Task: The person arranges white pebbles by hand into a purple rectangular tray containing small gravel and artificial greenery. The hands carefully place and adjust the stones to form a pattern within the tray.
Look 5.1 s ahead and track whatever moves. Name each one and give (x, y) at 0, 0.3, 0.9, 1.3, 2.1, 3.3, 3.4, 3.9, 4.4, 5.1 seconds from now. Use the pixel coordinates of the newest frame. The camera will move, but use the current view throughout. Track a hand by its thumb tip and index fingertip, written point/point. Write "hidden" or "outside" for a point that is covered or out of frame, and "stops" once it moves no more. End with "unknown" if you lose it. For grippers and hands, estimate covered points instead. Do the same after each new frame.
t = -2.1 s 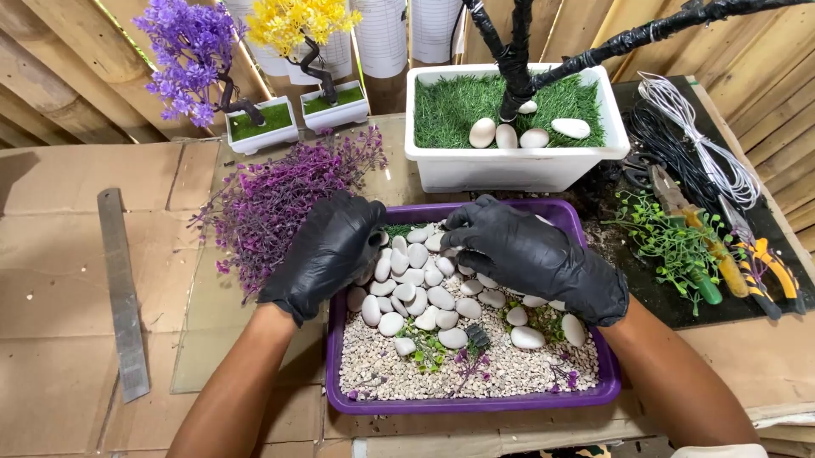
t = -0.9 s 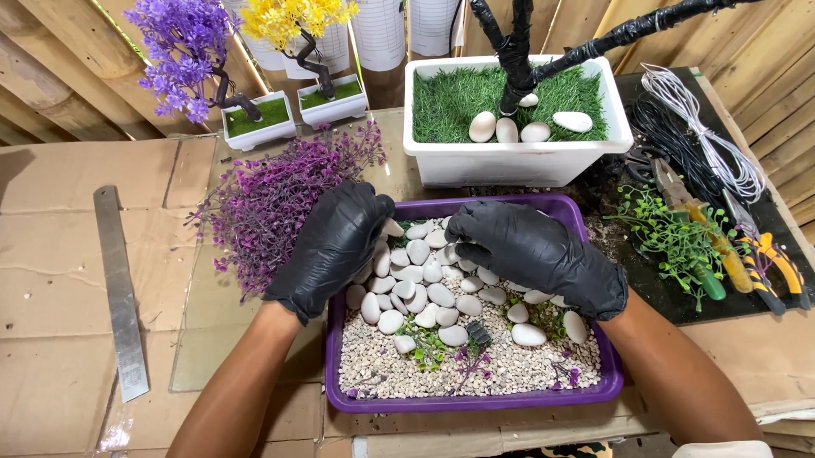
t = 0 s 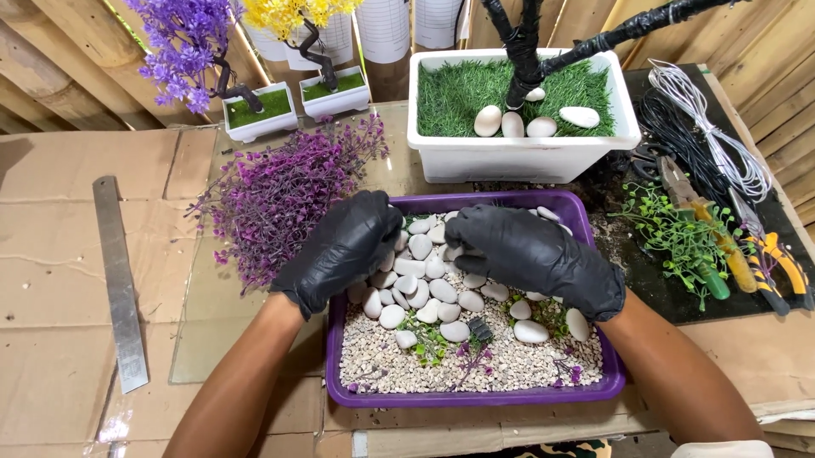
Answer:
left hand: (413, 219)/(411, 241) (402, 230)/(401, 215) (398, 266)/(405, 242) (394, 266)/(407, 239) (413, 264)/(409, 255) (370, 248)/(364, 240) (372, 253)/(370, 245) (400, 291)/(399, 282) (421, 295)/(406, 292) (375, 270)/(363, 275)
right hand: (450, 267)/(450, 249) (448, 250)/(453, 229) (452, 276)/(426, 260) (448, 265)/(444, 245) (452, 253)/(446, 228) (447, 290)/(435, 279) (450, 291)/(431, 281) (445, 293)/(435, 278) (444, 293)/(438, 269) (509, 167)/(510, 149)

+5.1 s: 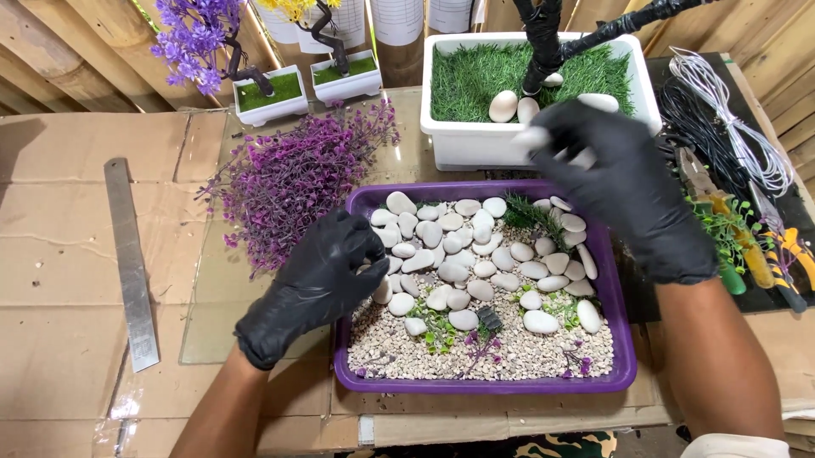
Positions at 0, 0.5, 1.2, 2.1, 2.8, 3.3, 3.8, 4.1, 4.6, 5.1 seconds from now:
white oval pebble: (530, 139) (594, 104) (586, 116) stops
round white pebble: hidden hidden (380, 262) (456, 91) stops
left hand: (385, 256)/(373, 260) (382, 297)/(373, 290) (382, 275)/(386, 262) (436, 95)/(444, 74) (444, 266)/(448, 230) (429, 273)/(440, 235) (427, 272)/(421, 260) (430, 267)/(437, 248) (428, 257)/(438, 236) (423, 270)/(423, 253)
right hand: (526, 153)/(527, 134) (585, 105)/(591, 85) (501, 231)/(484, 214) (475, 249)/(482, 236) (465, 257)/(464, 241) (461, 273)/(470, 253) (459, 261)/(457, 248) (469, 263)/(465, 246) (470, 254)/(469, 242) (478, 219)/(480, 204)

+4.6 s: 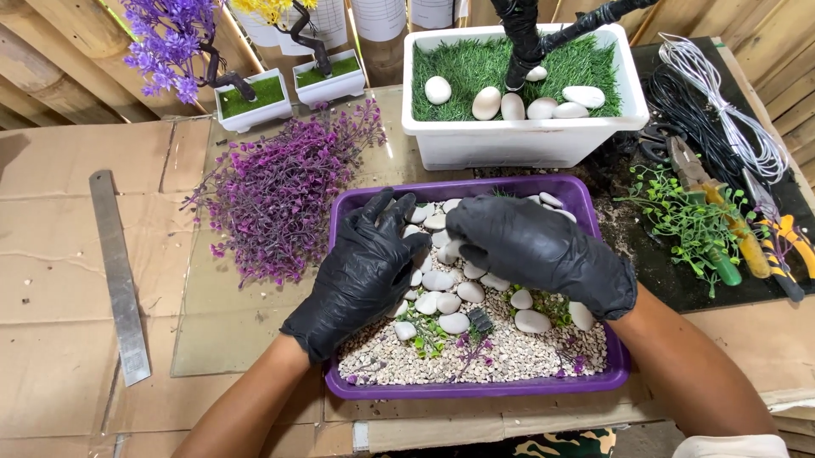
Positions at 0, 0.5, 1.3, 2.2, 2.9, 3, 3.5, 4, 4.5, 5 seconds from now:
left hand: (417, 260)/(426, 239) (413, 273)/(412, 256) (411, 268)/(405, 259) (416, 272)/(424, 259) (413, 266)/(421, 248) (416, 267)/(420, 247) (415, 279)/(431, 248) (425, 290)/(449, 270) (431, 299)/(452, 279) (411, 259)/(420, 249)
right hand: (459, 255)/(457, 243) (466, 220)/(467, 204) (461, 228)/(453, 218) (491, 256)/(473, 246) (497, 275)/(482, 271) (499, 266)/(486, 255) (478, 278)/(471, 273) (551, 271)/(548, 262) (490, 300)/(469, 292) (467, 287)/(479, 278)

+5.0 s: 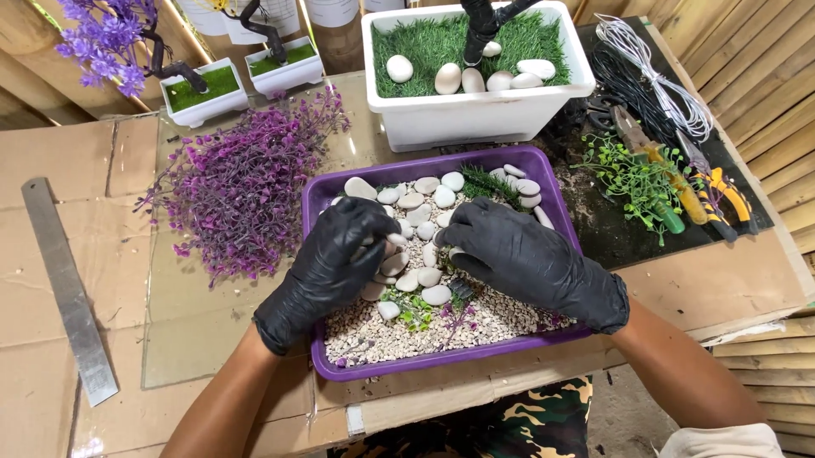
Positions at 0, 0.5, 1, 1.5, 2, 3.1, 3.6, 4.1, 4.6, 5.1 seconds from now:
oblong white pebble: hidden hidden (455, 124) (432, 88) (421, 88) stops
long narrow white pebble: hidden hidden hidden hidden hidden hidden hidden hidden (355, 247) (366, 259)
left hand: (387, 237)/(395, 226) (367, 211)/(367, 202) (373, 226)/(368, 232) (371, 225)/(370, 241) (372, 225)/(366, 246) (336, 210)/(351, 205) (341, 235)/(331, 228) (354, 228)/(351, 220) (350, 255)/(339, 241) (350, 232)/(344, 200)
right hand: (445, 257)/(455, 247) (388, 281)/(390, 265) (458, 121)/(438, 99) (452, 70)/(431, 62) (467, 93)/(434, 72) (394, 235)/(408, 229) (397, 206)/(404, 193) (398, 209)/(402, 194) (399, 212)/(388, 189) (396, 208)/(391, 190)

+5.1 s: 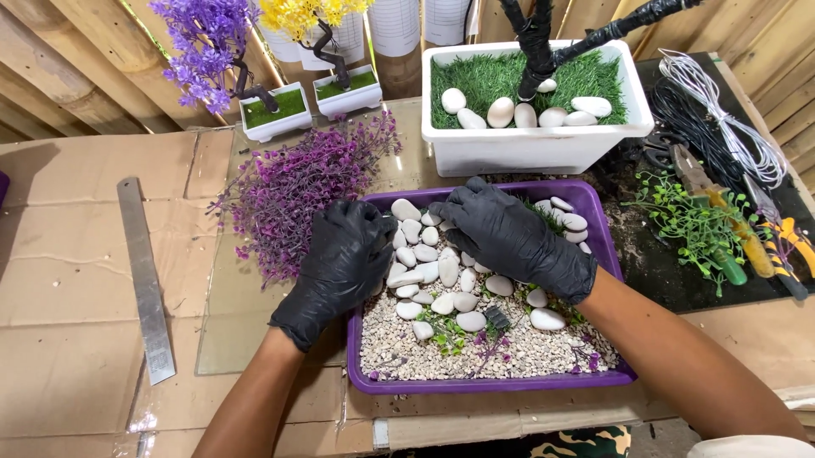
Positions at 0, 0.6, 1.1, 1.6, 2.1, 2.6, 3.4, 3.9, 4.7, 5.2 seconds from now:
large cream oval pebble: (405, 210) (405, 210) (405, 210) (404, 204) (414, 207) (411, 202) (406, 192) (486, 87) stops
left hand: (393, 251)/(391, 220) (395, 249)/(395, 237) (392, 214)/(371, 205) (402, 210)/(390, 213) (404, 214)/(404, 198) (404, 225)/(407, 212) (408, 197)/(406, 186) (472, 72)/(481, 59) (444, 222)/(454, 197) (453, 226)/(465, 209)
right hand: (440, 233)/(437, 215) (449, 230)/(453, 220) (457, 209)/(458, 209) (459, 198)/(465, 195) (476, 181)/(470, 174) (463, 193)/(463, 186) (458, 223)/(464, 216) (462, 226)/(465, 213) (486, 196)/(474, 183) (496, 218)/(501, 199)

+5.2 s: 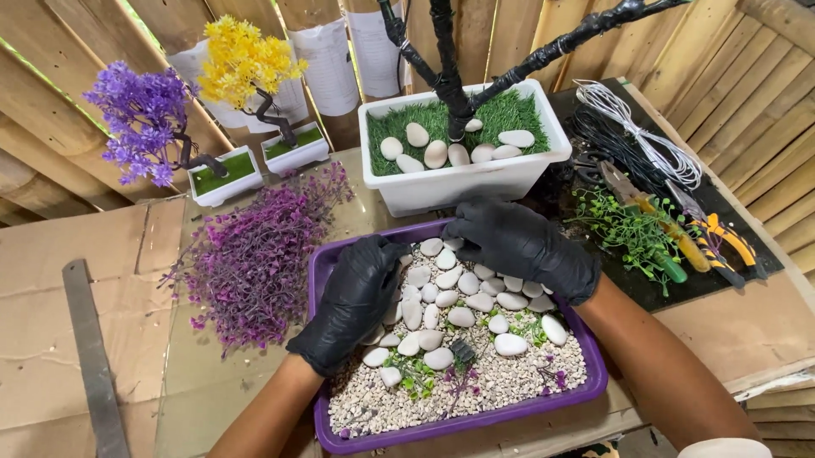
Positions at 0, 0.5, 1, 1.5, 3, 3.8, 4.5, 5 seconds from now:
flat off-white pebble: hidden hidden hidden hidden hidden (444, 281) (519, 141) (519, 141)
small strip of artificial grass: hidden (471, 248) (473, 257) (468, 277) (366, 262) stops
left hand: (406, 266)/(414, 249) (402, 262)/(408, 236) (411, 272)/(419, 241) (399, 267)/(404, 246) (412, 297)/(412, 279) (436, 283)/(440, 271) (394, 259)/(398, 268) (381, 317)/(376, 300)
right hand: (447, 252)/(449, 234) (478, 237)/(468, 235) (492, 271)/(478, 265) (507, 273)/(497, 279) (466, 239)/(470, 221) (450, 285)/(447, 275) (551, 162)/(557, 134) (508, 217)/(495, 214)

